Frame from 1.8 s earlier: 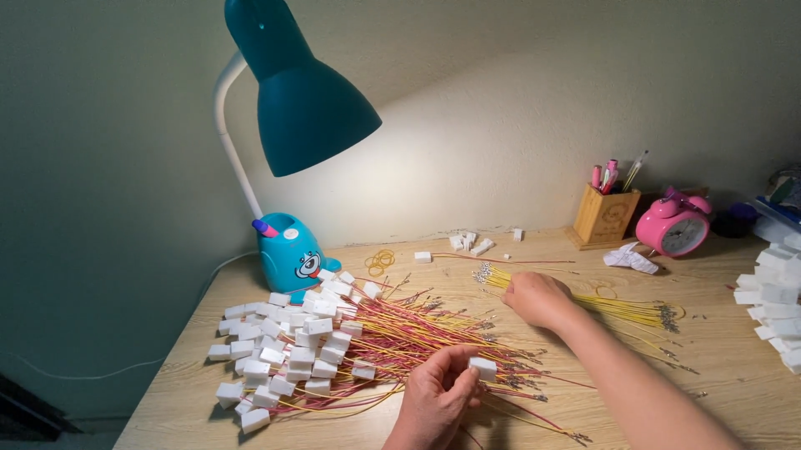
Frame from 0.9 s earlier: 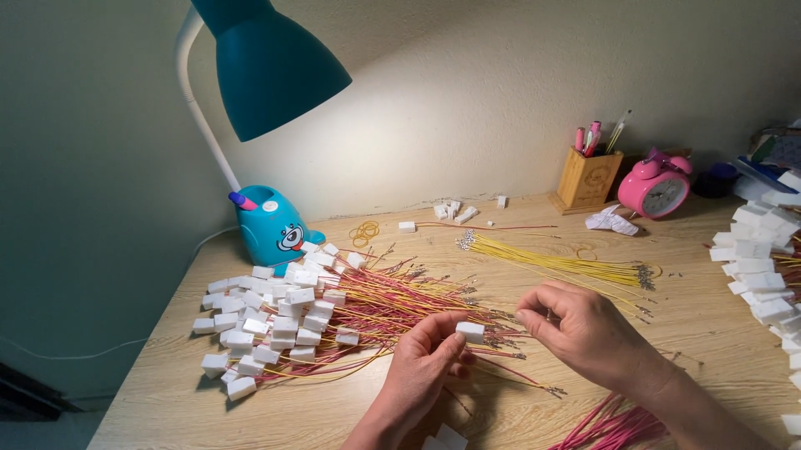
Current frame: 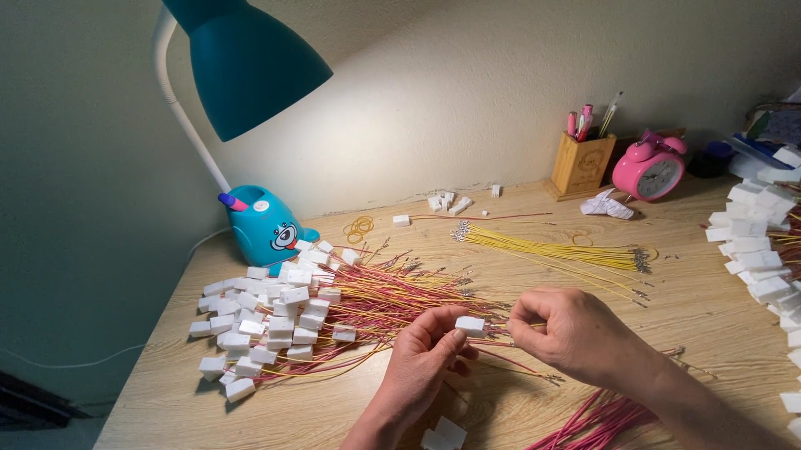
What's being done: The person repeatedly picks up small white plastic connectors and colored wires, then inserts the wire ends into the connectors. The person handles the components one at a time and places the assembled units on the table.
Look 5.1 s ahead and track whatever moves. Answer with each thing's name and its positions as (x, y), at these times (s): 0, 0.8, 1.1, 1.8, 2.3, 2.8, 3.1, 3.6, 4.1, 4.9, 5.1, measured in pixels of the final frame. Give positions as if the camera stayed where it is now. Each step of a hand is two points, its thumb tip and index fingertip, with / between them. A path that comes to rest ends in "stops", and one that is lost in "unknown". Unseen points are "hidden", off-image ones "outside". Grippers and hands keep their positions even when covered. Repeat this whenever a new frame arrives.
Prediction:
white connector with red wire: (471, 325) (474, 329) (473, 331) (475, 334) (466, 325) (470, 328) (469, 330) (472, 334) (468, 328) (321, 270) (299, 282)
yellow wire: (506, 326) (517, 329) (516, 331) (517, 333) (490, 324) (490, 326) (491, 328) (492, 333) (490, 327) (426, 290) (406, 302)
left hand: (464, 332)/(468, 313) (469, 333)/(475, 321) (467, 335)/(475, 320) (470, 336)/(482, 327) (460, 327)/(467, 312) (464, 330)/(470, 315) (464, 331)/(474, 319) (468, 335)/(479, 333) (462, 329)/(471, 316) (309, 279)/(314, 259) (288, 294)/(293, 277)
right hand: (518, 328)/(526, 341) (501, 328)/(506, 334) (498, 331)/(508, 344) (498, 332)/(498, 345) (485, 325)/(492, 342) (489, 329)/(496, 337) (489, 328)/(499, 338) (489, 333)/(498, 341) (493, 328)/(500, 339) (504, 308)/(510, 329) (501, 322)/(497, 320)

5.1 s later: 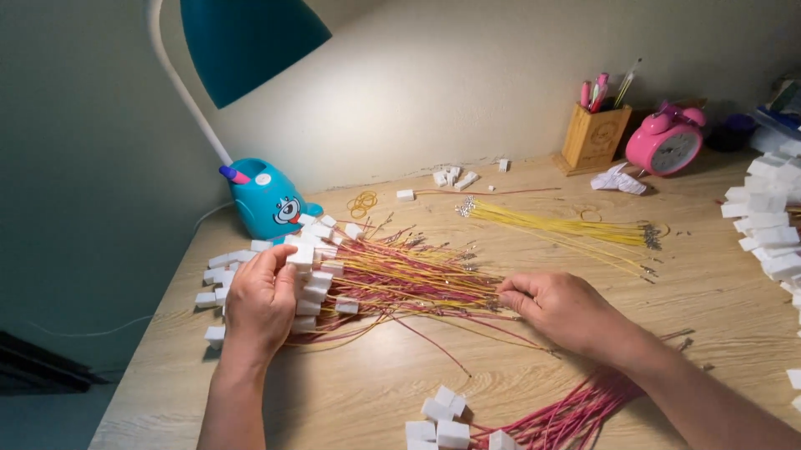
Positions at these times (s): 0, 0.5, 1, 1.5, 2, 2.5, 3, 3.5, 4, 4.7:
white connector with red wire: (300, 255) (299, 246) (314, 299) (333, 362) stops
white connector with red wire: hidden outside outside (486, 270) (480, 280) (466, 289) (468, 301) (466, 301) (465, 299) (466, 294)
yellow wire: hidden hidden hidden hidden hidden hidden hidden (577, 230) (515, 192) (534, 210)
left hand: (288, 266)/(294, 250) (299, 278)/(291, 252) (385, 292)/(391, 263) (472, 272)/(486, 258) (479, 290)/(475, 261) (461, 290)/(468, 273) (467, 301)/(472, 284) (464, 301)/(468, 286) (463, 299)/(468, 284) (461, 292)/(469, 278)
right hand: (502, 297)/(499, 295) (530, 437)/(539, 435) (540, 433)/(537, 436) (522, 275)/(522, 270) (503, 279)/(507, 281) (528, 297)/(531, 301) (525, 231)/(523, 230) (513, 219)/(516, 233) (528, 205)/(524, 208) (545, 209)/(549, 222)

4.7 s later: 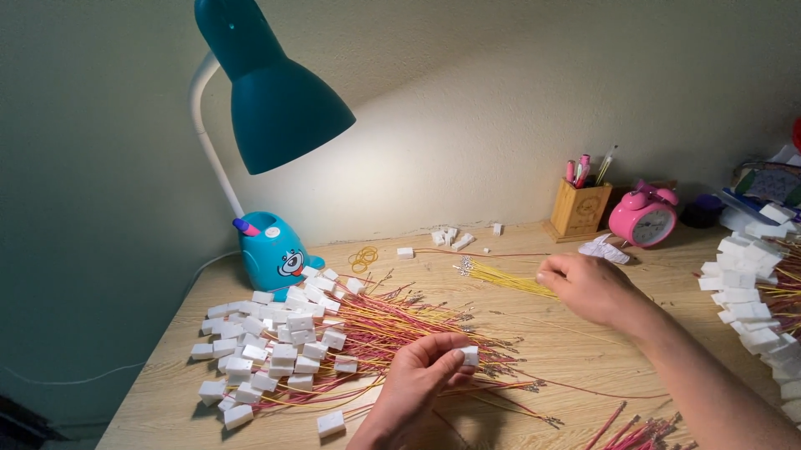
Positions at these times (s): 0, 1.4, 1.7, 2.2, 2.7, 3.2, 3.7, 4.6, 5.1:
white connector with red wire: (467, 356) (470, 353) (471, 355) (481, 360) (487, 365) (488, 365) (487, 366) (307, 376) (305, 401)
yellow wire: (531, 276) (517, 360) (519, 360) (532, 363) (533, 366) (532, 367) (534, 371) (417, 376) hidden
left hand: (462, 354)/(468, 340) (466, 359)/(469, 339) (467, 361)/(472, 342) (478, 367)/(478, 342) (485, 371)/(486, 351) (487, 369)/(489, 349) (487, 370)/(489, 351) (302, 379)/(322, 370) (330, 371)/(332, 363)
right hand: (541, 276)/(545, 288) (529, 355)/(539, 365) (533, 351)/(541, 362) (515, 361)/(521, 368) (518, 369)/(519, 375) (514, 368)/(512, 373) (506, 364)/(511, 373) (498, 375)/(498, 378) (527, 312)/(532, 304)

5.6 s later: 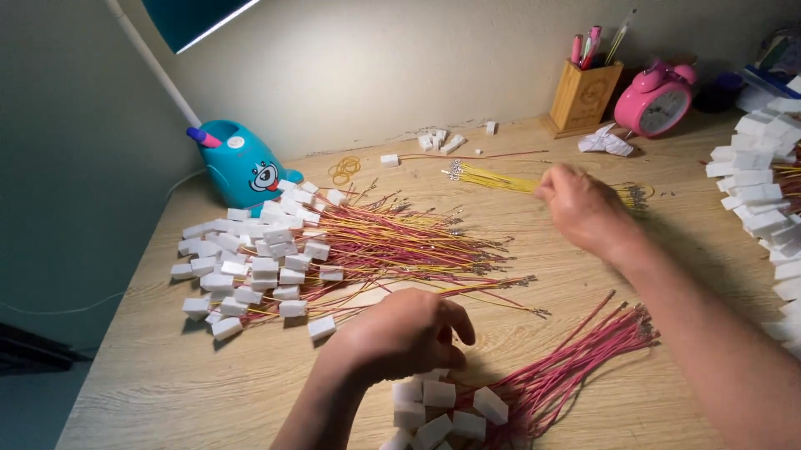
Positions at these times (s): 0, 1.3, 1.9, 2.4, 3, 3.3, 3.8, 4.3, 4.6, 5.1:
white connector with red wire: hidden (499, 317) (447, 233) (474, 243) (463, 245) (460, 241) (461, 250) stops
yellow wire: (541, 190) (603, 274) (537, 205) (504, 243) (512, 248) (519, 244) (520, 240) (555, 270) (554, 290) (558, 292)
left hand: (456, 366)/(467, 344) (498, 370)/(518, 353) (431, 237)/(433, 226) (455, 251)/(461, 229) (456, 251)/(456, 229) (449, 244)/(452, 227) (456, 260)/(458, 230) (450, 252)/(453, 239) (453, 255)/(460, 233) (457, 257)/(460, 233)
right hand: (541, 189)/(546, 204) (565, 260)/(565, 259) (527, 220)/(530, 217) (502, 247)/(496, 244) (502, 241)/(502, 234) (515, 252)/(512, 245) (522, 245)/(527, 249) (523, 232)/(530, 243) (513, 251)/(500, 252) (516, 241)/(518, 249)

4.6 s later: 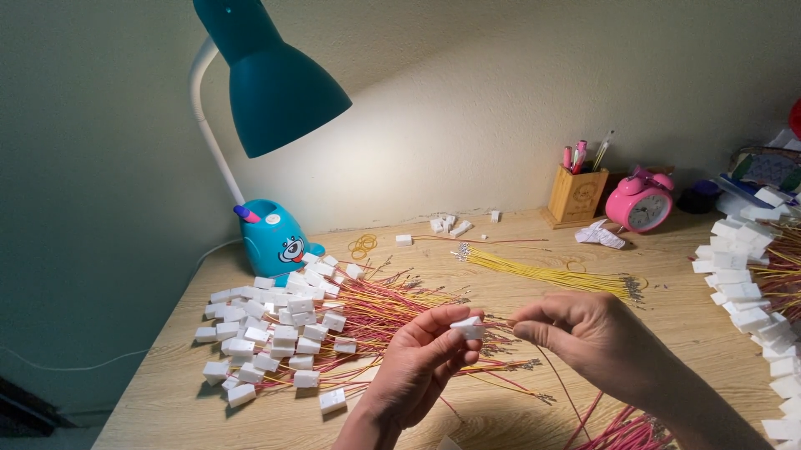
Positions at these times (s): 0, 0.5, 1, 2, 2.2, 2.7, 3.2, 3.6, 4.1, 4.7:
white connector with red wire: (468, 328) (469, 330) (469, 331) (469, 330) (472, 333) (485, 338) (483, 336) (486, 338) (485, 335) (339, 357)
yellow wire: (554, 371) (559, 374) (556, 375) (551, 397) (551, 398) (562, 403) (552, 401) (552, 401) (552, 391) (435, 349)
left hand: (462, 333)/(468, 313) (466, 336)/(468, 313) (465, 336)/(467, 314) (463, 336)/(467, 312) (466, 338)/(469, 314) (479, 344)/(481, 320) (479, 342)/(481, 318) (480, 344)/(483, 321) (480, 341)/(481, 316) (337, 356)/(342, 359)
right hand: (516, 333)/(504, 332) (518, 323)/(521, 330) (514, 321)/(522, 333) (527, 343)/(537, 353) (525, 346)/(539, 356) (523, 341)/(535, 354) (511, 337)/(510, 349) (507, 334)/(516, 353) (503, 338)/(507, 353) (516, 342)/(538, 364)

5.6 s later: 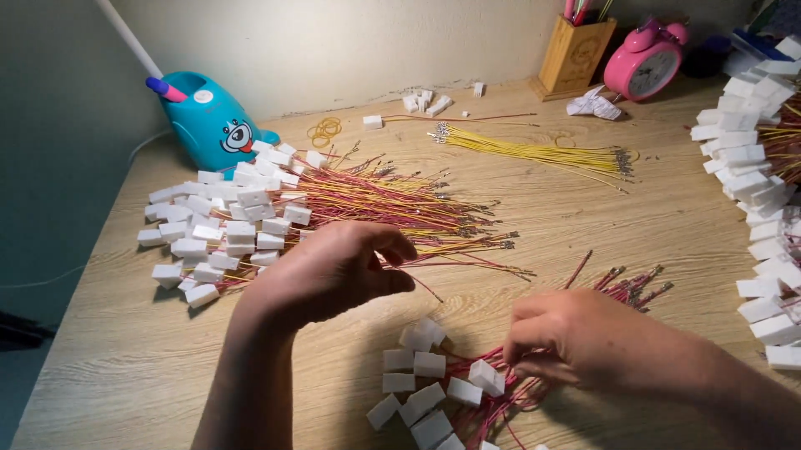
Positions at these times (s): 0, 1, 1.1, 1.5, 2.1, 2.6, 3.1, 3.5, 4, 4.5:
white connector with red wire: hidden hidden hidden (432, 329) (447, 306) (449, 268) (452, 223) (456, 212) stops
left hand: (409, 286)/(410, 264) (458, 328)/(457, 311) (457, 326)/(456, 308) (432, 297)/(439, 302) (469, 275)/(439, 284) (389, 192)/(411, 182) (466, 243)/(471, 208) (457, 223)/(458, 176) (446, 211)/(466, 202) (452, 220)/(460, 194)
right hand: (510, 370)/(517, 368) (510, 386)/(529, 392) (512, 400)/(519, 398) (449, 361)/(470, 349) (512, 333)/(500, 332) (530, 293)/(529, 305) (527, 232)/(533, 160) (487, 219)/(489, 229) (478, 212)/(486, 209) (482, 213)/(485, 206)

